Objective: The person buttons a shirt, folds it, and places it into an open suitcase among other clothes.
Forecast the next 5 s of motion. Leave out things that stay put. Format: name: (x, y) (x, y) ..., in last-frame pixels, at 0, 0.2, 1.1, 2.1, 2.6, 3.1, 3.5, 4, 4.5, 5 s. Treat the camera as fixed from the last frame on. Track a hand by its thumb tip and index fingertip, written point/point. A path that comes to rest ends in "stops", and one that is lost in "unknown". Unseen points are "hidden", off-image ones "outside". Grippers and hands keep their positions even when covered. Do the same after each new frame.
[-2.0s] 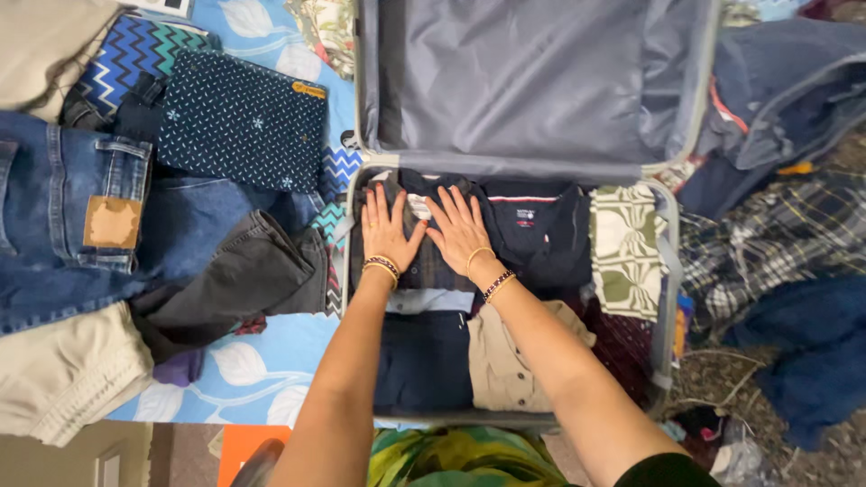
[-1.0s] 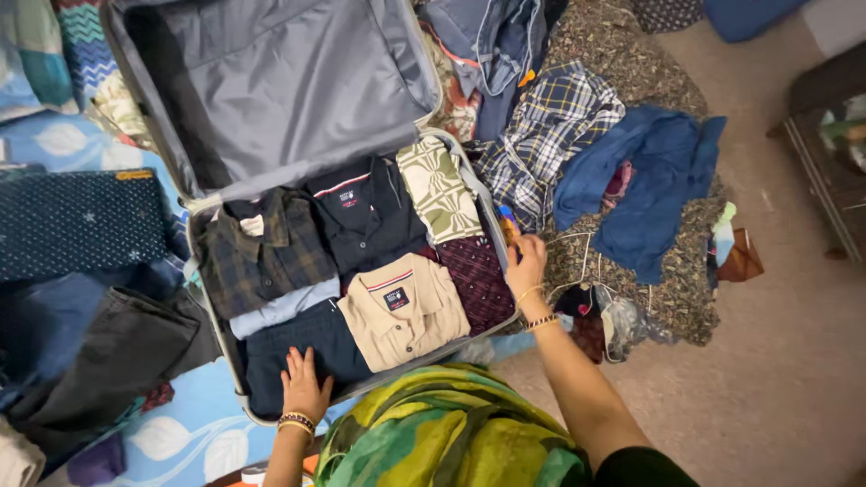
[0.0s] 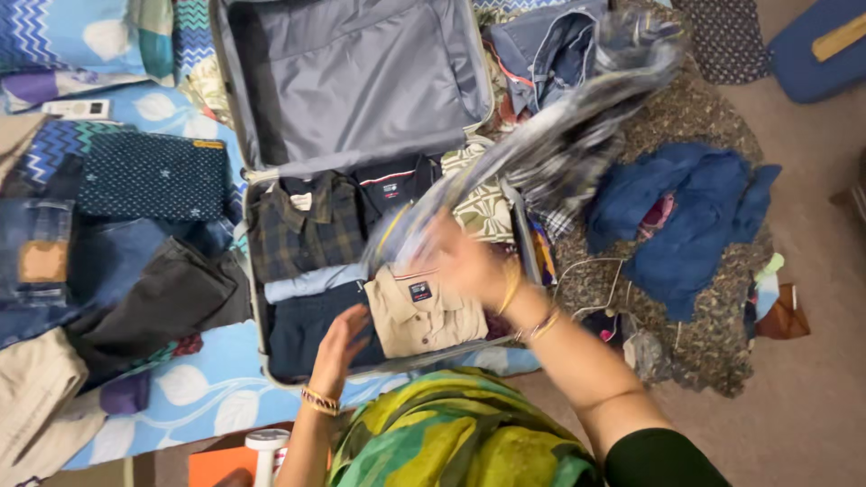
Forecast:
navy, white and yellow plaid shirt: (558, 142) (431, 232) (381, 288) (207, 388) (170, 340) (230, 206) (347, 281) stops
left hand: (346, 323)/(355, 308) (318, 309)/(364, 291) (303, 410)/(312, 414) (38, 439)/(25, 437) outside outside (214, 396)/(207, 385) (301, 306)/(272, 280) (320, 295)/(328, 289) (307, 302)/(322, 289)
right hand: (424, 266)/(420, 234) (374, 429)/(364, 402) (554, 214)/(528, 195) (371, 353)/(361, 290) (440, 187)/(438, 183) (709, 202)/(711, 184) (593, 309)/(595, 289) (473, 260)/(471, 246) (397, 270)/(382, 265) (409, 264)/(404, 260)

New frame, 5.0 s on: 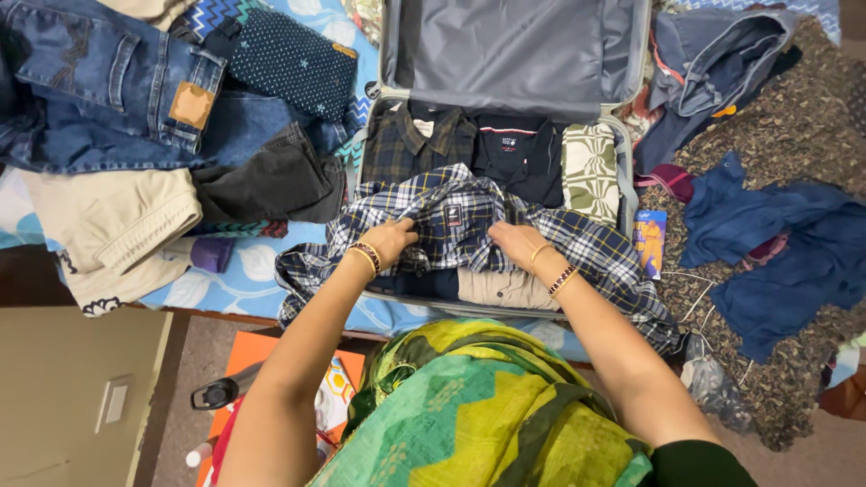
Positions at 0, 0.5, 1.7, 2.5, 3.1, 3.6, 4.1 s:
navy, white and yellow plaid shirt: (457, 230) (474, 200) (495, 272) (487, 273) (485, 270) (468, 262) (479, 263)
left hand: (395, 248)/(411, 240) (379, 199)/(410, 176) (419, 245)/(449, 239) (495, 233)/(493, 245) (489, 252)/(488, 255) (504, 270)/(500, 260) (488, 254)/(481, 248)
right hand: (499, 241)/(495, 236) (567, 207)/(550, 188) (598, 270)/(598, 254) (549, 285)/(535, 249) (532, 265)/(529, 248) (515, 271)/(517, 259) (545, 254)/(542, 246)

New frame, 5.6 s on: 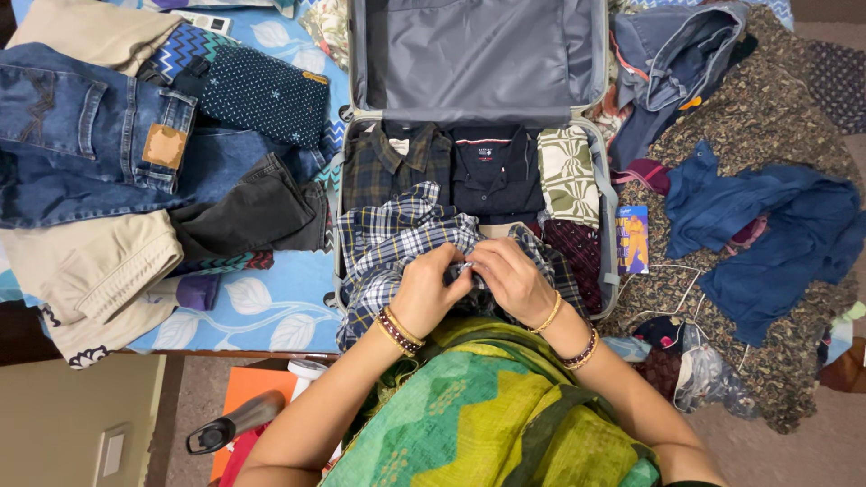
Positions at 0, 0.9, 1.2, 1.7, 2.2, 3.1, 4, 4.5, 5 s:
navy, white and yellow plaid shirt: (433, 257) (438, 253) (435, 251) (429, 256) (422, 261) (432, 278) (502, 238) (560, 201) (481, 144)
left hand: (470, 273)/(461, 260) (456, 275)/(454, 262) (455, 268)/(448, 262) (444, 271)/(450, 273) (447, 289)/(443, 289) (433, 378)/(457, 325) (350, 231)/(356, 211) (98, 181)/(80, 145) unknown
right hand: (477, 267)/(475, 254) (475, 264)/(469, 256) (467, 265)/(462, 257) (457, 268)/(456, 257) (451, 307)/(454, 282) (470, 369)/(466, 359) (623, 153)/(619, 142) outside outside

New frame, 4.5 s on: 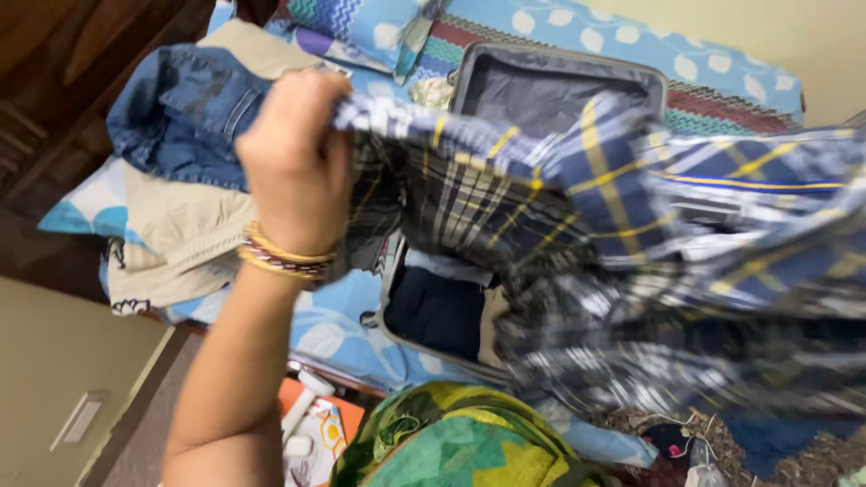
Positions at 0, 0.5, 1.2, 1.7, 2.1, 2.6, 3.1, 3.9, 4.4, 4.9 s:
navy, white and yellow plaid shirt: (609, 250) (531, 215) (475, 277) (473, 297) (468, 308) (466, 297) (463, 305) (468, 300) stops
right hand: (793, 79)/(810, 46) (700, 107)/(721, 70) (541, 390)/(572, 363) (616, 425)/(619, 412) (582, 461)/(577, 445) (485, 404)/(498, 396) (505, 411)/(506, 405) (492, 433)/(493, 420) (485, 427)/(496, 419) (484, 399)/(491, 396)

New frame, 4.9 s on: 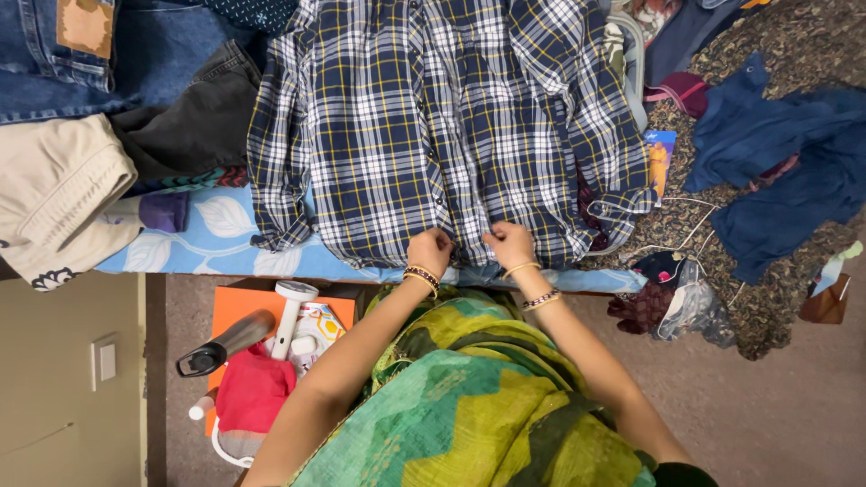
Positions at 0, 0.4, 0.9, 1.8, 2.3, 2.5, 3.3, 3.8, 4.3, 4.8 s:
left hand: (449, 246)/(447, 243) (453, 240)/(449, 239) (456, 236)/(453, 237) (463, 228)/(461, 226) (462, 227)/(457, 213) (462, 233)/(470, 204) (465, 228)/(470, 222) stops

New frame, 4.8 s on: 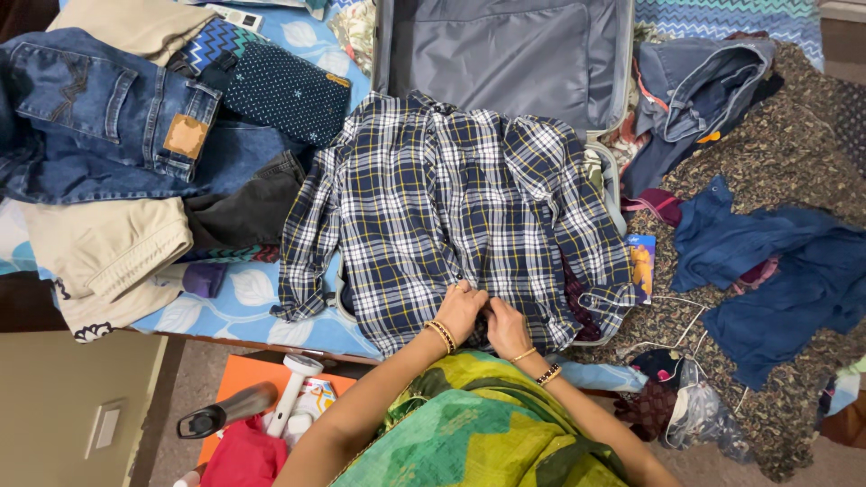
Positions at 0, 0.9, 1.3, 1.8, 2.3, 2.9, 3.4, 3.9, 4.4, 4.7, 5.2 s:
left hand: (477, 307)/(483, 303) (473, 314)/(480, 310) (463, 322)/(474, 311) (443, 298)/(453, 288) (436, 227)/(436, 215) (436, 228)/(436, 226) (443, 228)/(444, 226) (444, 228)/(446, 226) (437, 225)/(436, 214) (440, 221)/(449, 211) (439, 220)/(444, 219)
right hand: (490, 311)/(491, 308) (481, 321)/(484, 323) (475, 312)/(473, 316) (472, 287)/(473, 287) (445, 225)/(456, 226) (454, 237)/(460, 234) (451, 231)/(456, 226) (450, 227)/(454, 224) (443, 224)/(447, 216) (444, 226)/(448, 222) (447, 230)/(452, 225)

